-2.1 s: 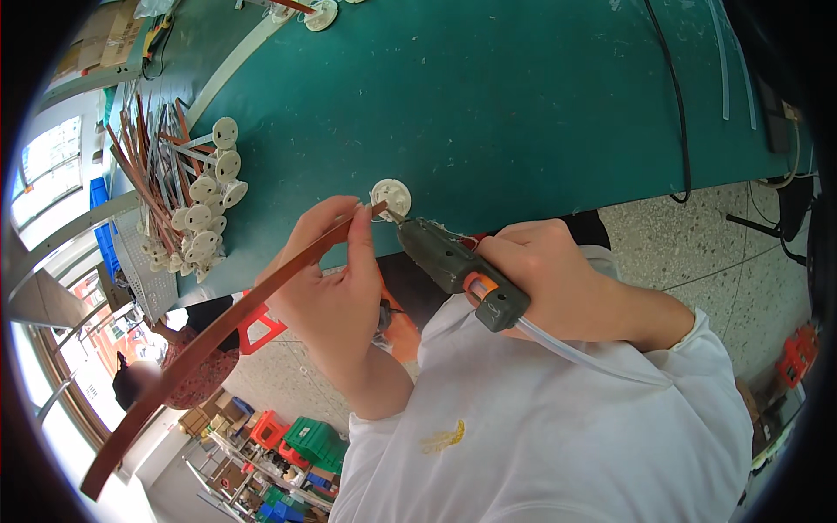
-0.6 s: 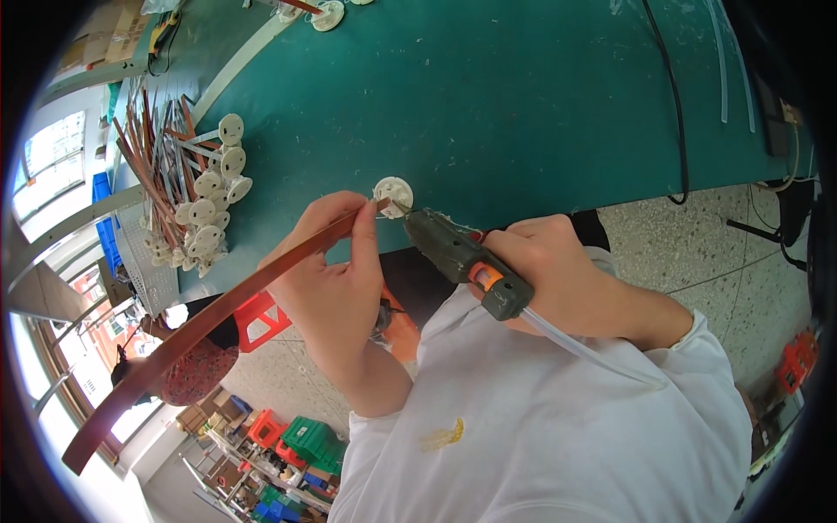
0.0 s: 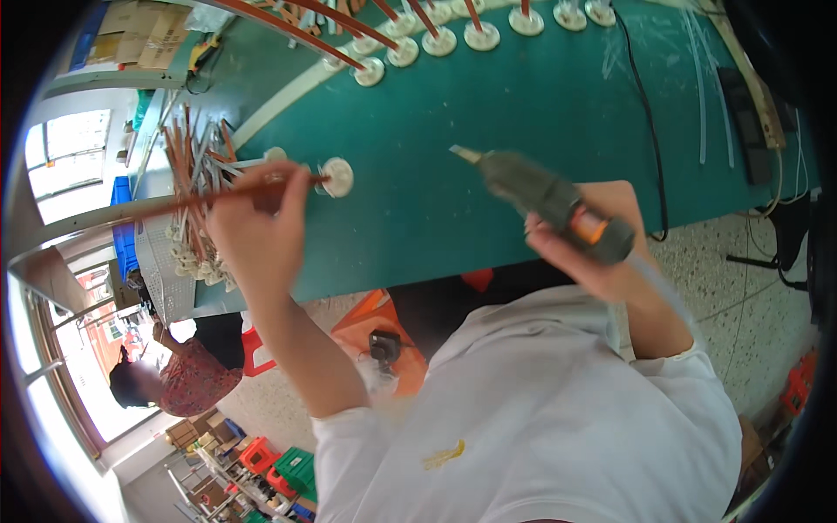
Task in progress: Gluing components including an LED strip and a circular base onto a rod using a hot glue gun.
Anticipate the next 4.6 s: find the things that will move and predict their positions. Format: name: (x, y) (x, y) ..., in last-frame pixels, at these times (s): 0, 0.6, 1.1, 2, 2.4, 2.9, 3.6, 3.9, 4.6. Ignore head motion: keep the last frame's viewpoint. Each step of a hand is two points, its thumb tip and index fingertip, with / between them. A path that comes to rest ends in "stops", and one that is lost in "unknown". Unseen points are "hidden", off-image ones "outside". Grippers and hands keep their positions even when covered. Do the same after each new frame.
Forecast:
dark green hot glue gun: (552, 203) (594, 162) (594, 155) (589, 148) (494, 285) (455, 302) (446, 300) stops
LED strip with white round base: (196, 199) (217, 40) (213, 47) (213, 47) (213, 47) hidden hidden hidden hidden
LED strip with white round base: hidden hidden hidden (200, 243) (204, 304) (254, 307) (242, 281) (253, 309) (247, 307)
left hand: (301, 172)/(294, 171) (296, 57)/(288, 60) (295, 73)/(274, 77) (210, 259)/(207, 260) (292, 270)/(288, 263) (372, 252)/(367, 250) stops
right hand: (539, 237)/(546, 229) (577, 197)/(570, 187) (581, 189)/(572, 180) (578, 180)/(566, 171) (508, 319)/(493, 300) (467, 324)/(467, 313) (461, 320)/(463, 309) (461, 320)/(464, 311) (460, 325)/(468, 314)

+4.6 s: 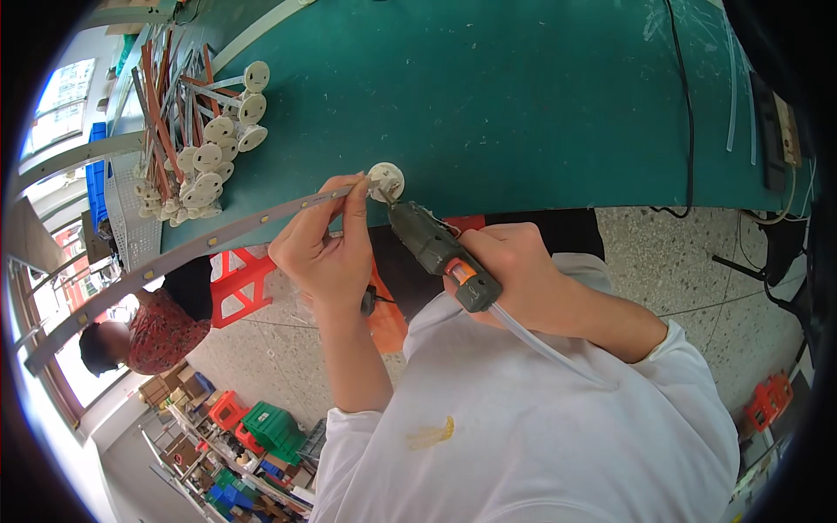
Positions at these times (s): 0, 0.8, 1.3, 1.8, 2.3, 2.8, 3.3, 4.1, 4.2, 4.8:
dark green hot glue gun: (441, 252) (442, 249) (444, 244) (447, 238) (448, 239) (448, 248) (443, 240) (452, 250) (455, 245) (579, 138)
LED strip with white round base: (203, 245) (201, 263) (194, 253) (207, 237) (218, 250) (226, 268) (224, 270) (231, 265) (226, 242) (172, 55)
left hand: (359, 180)/(353, 179) (359, 183)/(354, 180) (370, 178)/(363, 176) (361, 179)/(361, 178) (335, 179)/(358, 181) (349, 180)/(368, 184) (349, 181)/(368, 184) (347, 179)/(367, 185) (348, 176)/(367, 180) (265, 40)/(282, 59)
right hand: (455, 278)/(466, 266) (457, 273)/(467, 262) (458, 271)/(467, 256) (461, 266)/(468, 252) (461, 268)/(470, 254) (461, 275)/(471, 261) (457, 267)/(464, 252) (465, 276)/(477, 266) (468, 273)/(479, 264) (551, 174)/(555, 169)

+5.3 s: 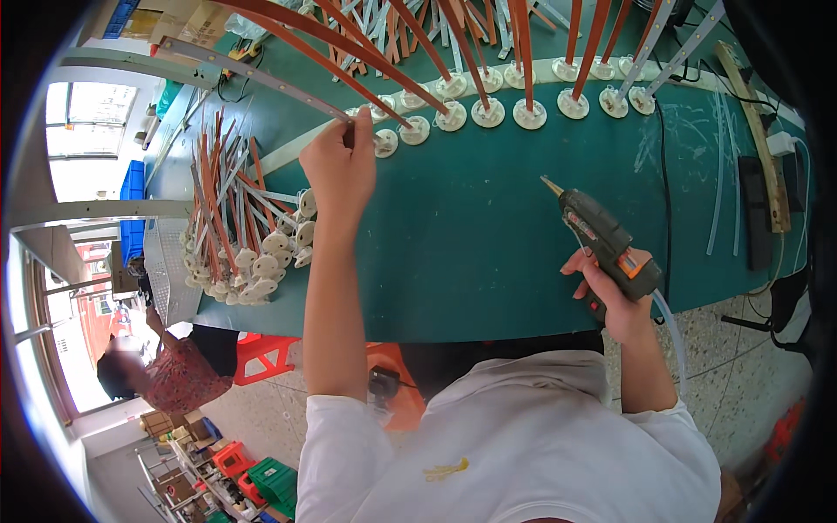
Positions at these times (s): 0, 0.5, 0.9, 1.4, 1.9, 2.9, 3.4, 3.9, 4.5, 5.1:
dark green hot glue gun: (607, 241) (602, 237) (608, 240) (602, 232) (585, 256) (463, 382) stops
LED strip with white round base: hidden hidden hidden (229, 246) (202, 346) (302, 418) (293, 404) (288, 392) stops
left hand: (365, 110)/(363, 135) (395, 155)/(378, 162) (243, 225)/(224, 213) (235, 264)/(229, 255) (201, 339)/(201, 340) (393, 339)/(387, 332) (391, 338)/(384, 331) (392, 338)/(383, 331) (390, 338)/(383, 331) (396, 336)/(389, 323)
right hand: (586, 263)/(581, 265) (582, 262)/(573, 259) (588, 266)/(579, 257) (586, 256)/(578, 251) (567, 278)/(564, 279) (479, 399)/(481, 379) stops

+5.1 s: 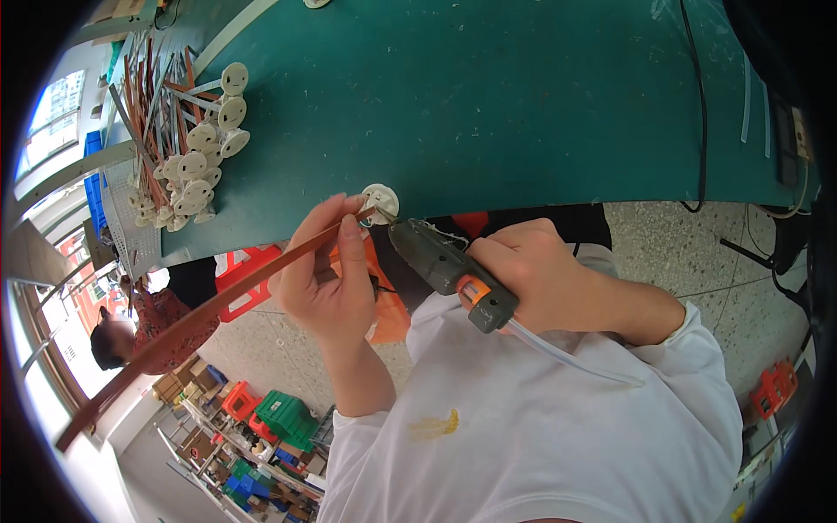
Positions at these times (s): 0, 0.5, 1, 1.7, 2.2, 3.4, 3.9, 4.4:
dark green hot glue gun: (450, 271) (450, 272) (453, 270) (454, 274) (451, 279) (458, 271) (555, 156) (642, 95)
LED strip with white round base: (209, 309) (212, 298) (209, 297) (215, 301) (224, 330) (226, 328) (180, 237) (161, 4)
left hand: (347, 215)/(336, 197) (343, 217)/(314, 193) (348, 213)/(334, 212) (353, 212)/(335, 213) (353, 213)/(337, 216) (354, 215)/(336, 216) (216, 182)/(201, 187) outside/(249, 4)
right hand: (470, 293)/(478, 272) (470, 296)/(481, 276) (470, 294)/(484, 275) (473, 296)/(487, 278) (471, 301)/(484, 279) (476, 293)/(489, 279) (538, 205)/(534, 194) (623, 134)/(599, 117)

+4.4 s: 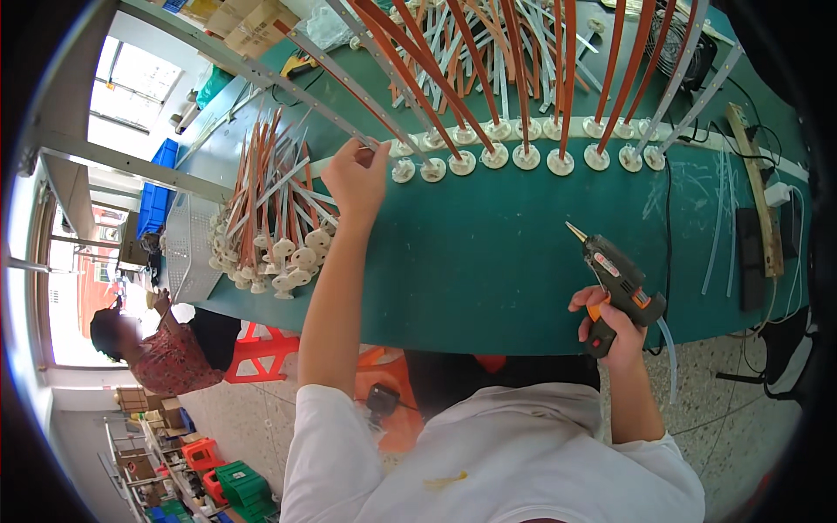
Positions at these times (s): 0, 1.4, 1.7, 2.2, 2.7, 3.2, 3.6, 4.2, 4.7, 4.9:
dark green hot glue gun: (621, 278) (630, 264) (629, 264) (552, 325) (451, 379) (441, 373) stops
LED strip with white round base: (307, 101) (349, 118) (349, 118) (349, 118) hidden hidden hidden hidden hidden hidden
LED strip with white round base: hidden (186, 225) (163, 267) (273, 317) (278, 332) (272, 327) (275, 332) (273, 333) (273, 329) (279, 333)
left hand: (387, 144)/(375, 148) (206, 239)/(210, 238) (184, 276)/(183, 276) (373, 321)/(371, 313) (391, 323)/(388, 317) (394, 322)/(390, 314) (394, 322)/(390, 315) (393, 323)/(389, 315) (394, 323)/(391, 317) (387, 318)/(383, 314)
right hand: (604, 307)/(591, 296) (623, 286)/(608, 283) (621, 287)/(608, 283) (533, 351)/(524, 346) (466, 395)/(467, 383) (454, 389)/(460, 379) (454, 391)/(460, 381) (454, 391)/(463, 381) stops

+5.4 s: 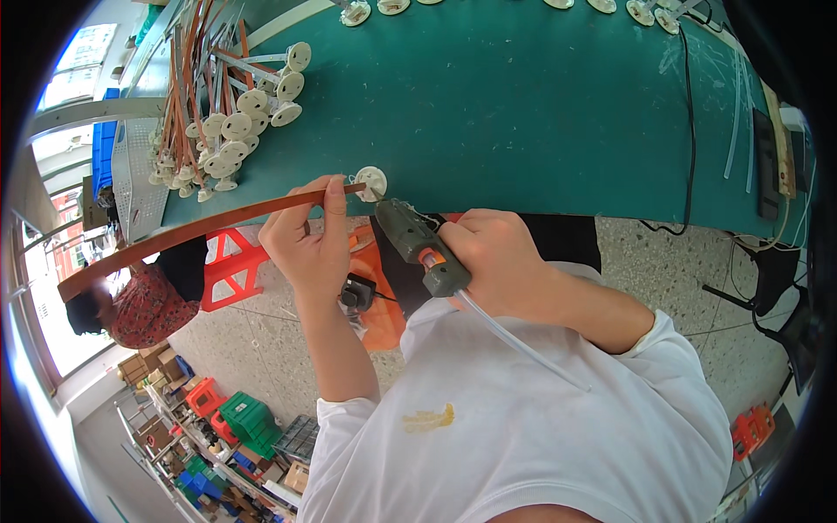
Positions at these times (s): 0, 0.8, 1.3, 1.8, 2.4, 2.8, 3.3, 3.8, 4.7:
LED strip with white round base: (207, 225) (213, 237) (215, 232) (213, 234) (207, 206) (209, 215) (209, 205) stops
left hand: (335, 183)/(334, 180) (338, 178)/(336, 176) (348, 180)/(337, 180) (356, 177)/(345, 183) stops

